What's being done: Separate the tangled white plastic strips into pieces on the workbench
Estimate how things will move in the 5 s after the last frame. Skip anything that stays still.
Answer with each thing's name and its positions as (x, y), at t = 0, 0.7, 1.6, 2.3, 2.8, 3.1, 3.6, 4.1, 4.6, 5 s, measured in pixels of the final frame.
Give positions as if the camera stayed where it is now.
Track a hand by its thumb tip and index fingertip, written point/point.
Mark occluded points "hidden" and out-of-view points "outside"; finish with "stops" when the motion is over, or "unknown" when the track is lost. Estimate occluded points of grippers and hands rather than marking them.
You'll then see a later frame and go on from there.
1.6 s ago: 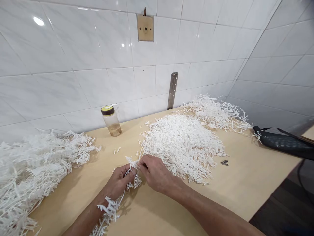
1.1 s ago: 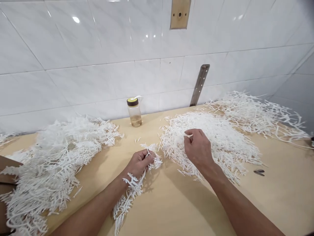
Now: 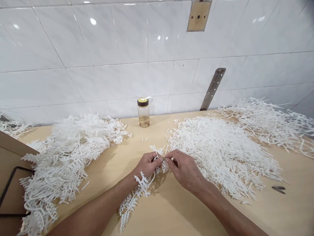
branched bunch of white plastic strips: (142, 186) (142, 186) (143, 186) (144, 188) (148, 190) (148, 190) (143, 186) (143, 186) (144, 187) (146, 188)
left hand: (166, 158)/(161, 164) (168, 161)/(163, 167) (166, 157)/(163, 164) (166, 158)/(162, 165) (162, 159)/(158, 166) (159, 157)/(154, 164) (165, 155)/(162, 163) (165, 155)/(161, 162) (166, 156)/(161, 161) (166, 159)/(161, 162)
right hand: (168, 158)/(166, 162) (179, 150)/(179, 153) (168, 159)/(164, 161) (168, 161)/(166, 165) (166, 164)/(167, 169) (169, 162)/(169, 165) (206, 140)/(205, 137) (168, 161)/(165, 164) (166, 161)/(165, 165) (166, 164)/(165, 167)

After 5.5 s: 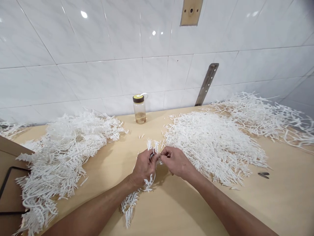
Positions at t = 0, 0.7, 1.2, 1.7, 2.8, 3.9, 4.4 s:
branched bunch of white plastic strips: (146, 184) (141, 180) (141, 179) (141, 179) (142, 184) (140, 182) (137, 179)
left hand: (159, 154)/(154, 163) (161, 150)/(158, 157) (160, 149)/(156, 155) (161, 151)/(157, 155) (158, 152)/(154, 160) (160, 149)/(157, 158) (155, 145)/(151, 154)
right hand: (162, 158)/(162, 160) (180, 138)/(179, 139) (163, 156)/(162, 160) (162, 157)/(163, 161) (171, 147)/(171, 150) (162, 157)/(164, 163) (160, 162)/(160, 169)

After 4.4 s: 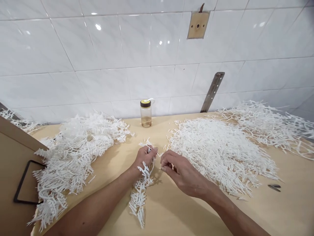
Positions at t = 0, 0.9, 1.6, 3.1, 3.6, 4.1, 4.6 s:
left hand: (161, 148)/(156, 157) (162, 149)/(161, 156) (162, 148)/(159, 156) (167, 155)/(163, 164) (169, 158)/(163, 169) (170, 160)/(165, 166) (168, 158)/(167, 167)
right hand: (166, 165)/(166, 171) (167, 159)/(166, 161) (166, 169)/(168, 174) (171, 152)/(173, 157) (171, 152)/(172, 157) stops

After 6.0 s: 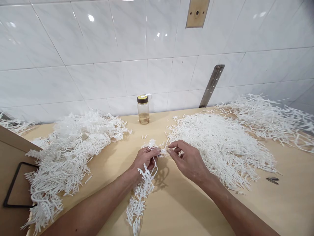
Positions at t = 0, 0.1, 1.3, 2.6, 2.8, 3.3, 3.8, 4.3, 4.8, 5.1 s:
right hand: (171, 150)/(169, 149) (171, 149)/(170, 150) (187, 141)/(186, 145) (167, 151)/(165, 154) (169, 153)/(168, 156) (170, 151)/(169, 154) (166, 151)/(164, 152) (168, 151)/(167, 154) (188, 141)/(189, 145) (179, 142)/(177, 143)

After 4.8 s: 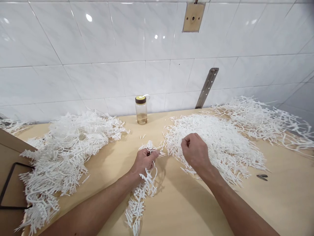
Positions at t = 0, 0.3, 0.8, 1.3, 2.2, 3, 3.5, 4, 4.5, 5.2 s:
left hand: (163, 149)/(154, 158) (160, 147)/(153, 156) (162, 147)/(155, 157) (165, 152)/(157, 160) (160, 147)/(158, 156) (159, 150)/(156, 157) (158, 145)/(155, 153) (160, 147)/(156, 156) stops
right hand: (184, 140)/(185, 144) (176, 141)/(174, 142) (164, 150)/(161, 151) (170, 147)/(168, 150) (163, 151)/(161, 152) (161, 155)/(161, 159) (183, 139)/(183, 140) (161, 153)/(159, 152) (161, 151)/(160, 154) (163, 152)/(162, 154)

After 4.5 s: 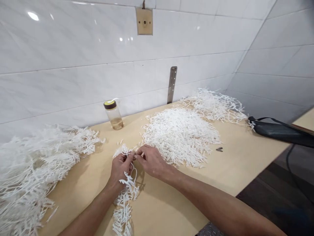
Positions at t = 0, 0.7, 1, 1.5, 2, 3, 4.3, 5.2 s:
branched bunch of white plastic strips: (127, 191) (129, 190) (128, 190) (128, 193) (129, 194) (123, 191) (120, 190) (120, 195)
left hand: (137, 151)/(133, 160) (136, 151)/(134, 160) (136, 151)/(134, 159) (139, 153)/(135, 163) (136, 152)/(134, 160) (135, 151)/(134, 159) (131, 148)/(136, 153) (140, 164)/(140, 171)
right hand: (137, 155)/(137, 158) (140, 155)/(139, 158) (138, 155)/(136, 157) (140, 159)/(140, 160) (138, 164)/(138, 166) (138, 158)/(135, 158) (167, 127)/(168, 125) (138, 152)/(142, 156)

